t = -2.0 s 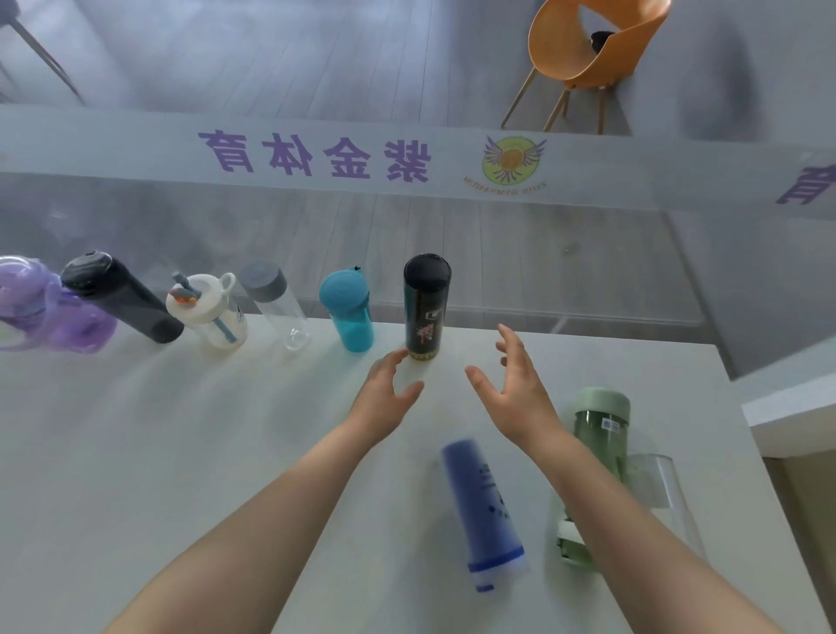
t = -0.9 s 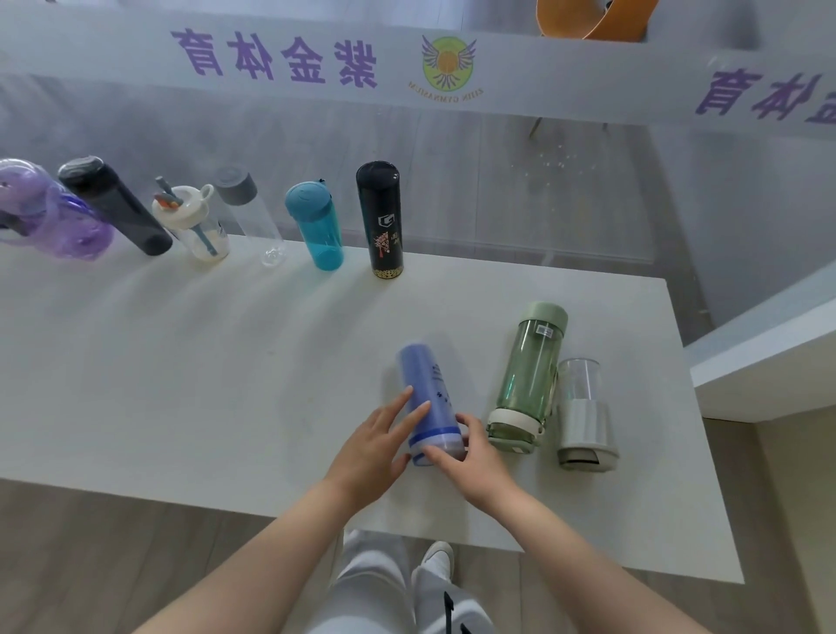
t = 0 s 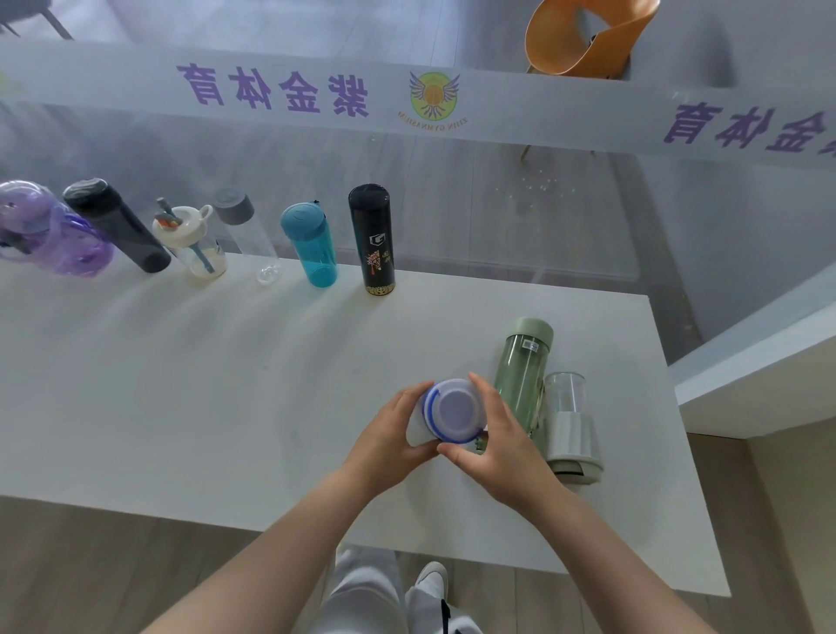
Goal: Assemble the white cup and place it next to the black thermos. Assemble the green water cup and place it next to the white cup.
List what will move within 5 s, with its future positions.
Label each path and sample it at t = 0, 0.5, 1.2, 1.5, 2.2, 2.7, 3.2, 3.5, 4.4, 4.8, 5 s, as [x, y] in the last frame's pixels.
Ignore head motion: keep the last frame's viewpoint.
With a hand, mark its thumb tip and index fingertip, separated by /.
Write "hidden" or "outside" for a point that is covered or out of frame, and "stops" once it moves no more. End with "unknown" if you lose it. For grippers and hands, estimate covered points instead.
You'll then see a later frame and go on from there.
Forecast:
white cup with blue-ringed lid: [451, 413] [438, 380] [442, 294] [443, 259] [442, 250] [439, 256] stops
green water bottle: [520, 379] [520, 379] [520, 379] [520, 379] [520, 379] [520, 379] [520, 379] [520, 379] [540, 386] [561, 364] [572, 332]
left hand: [447, 443]/[432, 384] [434, 412]/[428, 364] [441, 319]/[432, 280] [445, 280]/[434, 247] [446, 264]/[433, 236] [435, 305]/[414, 272] [475, 393]/[467, 378] [496, 431]/[486, 411] [495, 406]/[512, 398] [513, 356]/[535, 348] [527, 341]/[546, 313]
right hand: [439, 445]/[471, 371] [425, 397]/[460, 340] [431, 296]/[463, 255] [435, 261]/[461, 223] [435, 251]/[461, 212] [476, 291]/[507, 258] [537, 413]/[532, 368] [540, 445]/[521, 397] [535, 453]/[537, 388] [567, 395]/[573, 339] [585, 348]/[582, 313]

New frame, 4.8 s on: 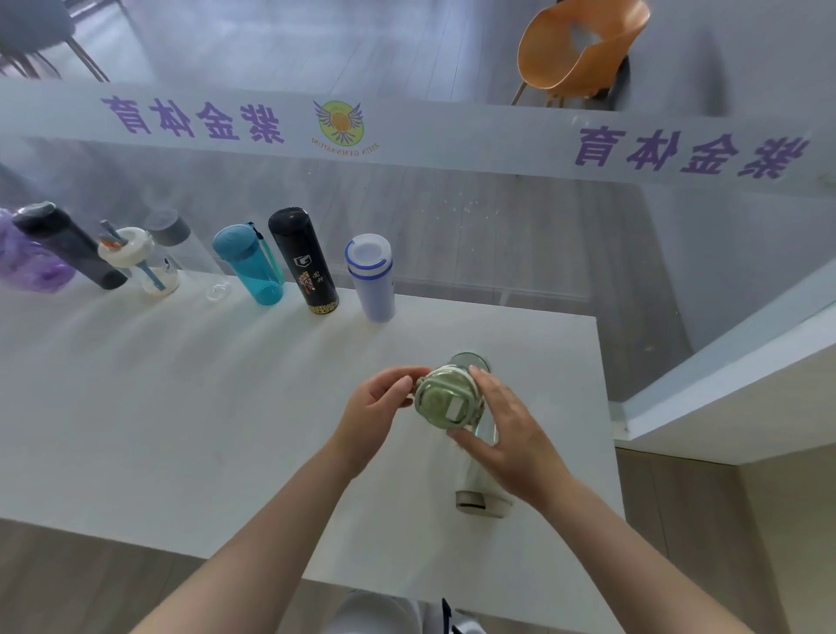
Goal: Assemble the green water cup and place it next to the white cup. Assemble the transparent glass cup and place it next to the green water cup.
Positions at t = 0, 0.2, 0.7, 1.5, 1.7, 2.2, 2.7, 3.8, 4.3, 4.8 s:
green water bottle: [452, 392] [466, 359] [480, 329] [453, 272] [452, 265] [460, 265] stops
transparent glass cup with grey lid: [485, 471] [485, 471] [485, 471] [485, 471] [485, 471] [485, 471] [485, 471] [485, 471] [457, 457] [406, 527]
left hand: [406, 382]/[429, 375] [421, 368]/[441, 339] [464, 355]/[454, 314] [431, 310]/[440, 261] [433, 301]/[435, 256] [436, 305]/[438, 264] [433, 313]/[440, 273] [406, 399]/[414, 375] [428, 509]/[429, 465] [385, 563]/[390, 515]
right hand: [450, 426]/[470, 366] [470, 377]/[480, 339] [469, 354]/[497, 309] [441, 297]/[465, 265] [440, 289]/[465, 259] [447, 290]/[471, 264] [450, 287]/[464, 254] [483, 394]/[487, 349] [464, 527]/[465, 455] [419, 568]/[426, 507]

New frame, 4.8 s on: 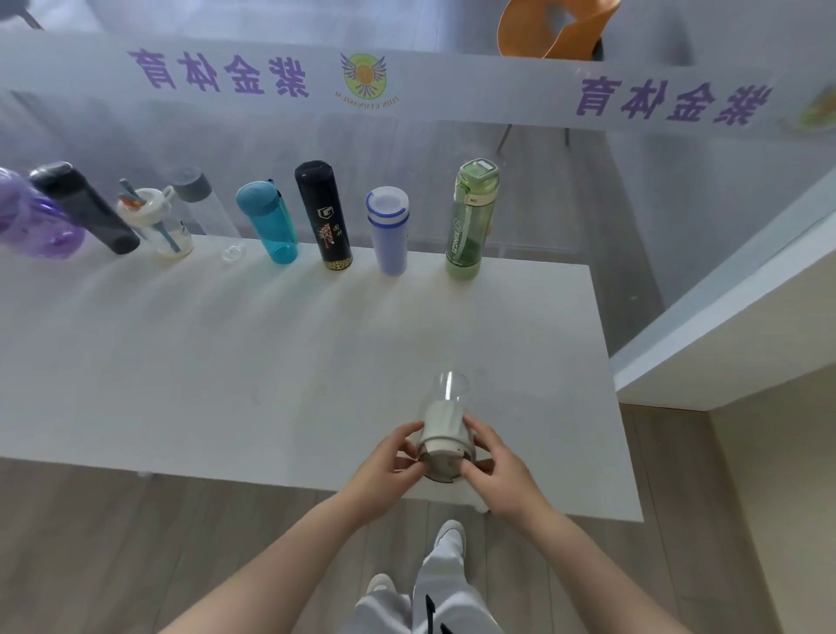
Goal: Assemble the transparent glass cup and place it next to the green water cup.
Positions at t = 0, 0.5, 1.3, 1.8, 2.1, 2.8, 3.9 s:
transparent glass cup with grey lid: [445, 429] [426, 465] [430, 439] [483, 406] [526, 350] [539, 239] [542, 230]
left hand: [426, 464]/[425, 428] [386, 479]/[412, 442] [416, 468]/[415, 422] [473, 435]/[469, 399] [517, 376]/[513, 344] [530, 265]/[529, 238] [527, 273]/[503, 247]
right hand: [458, 463]/[460, 415] [446, 458]/[438, 466] [418, 473]/[458, 412] [468, 429]/[503, 376] [514, 368]/[543, 320] [529, 250]/[547, 213] [540, 239]/[554, 195]

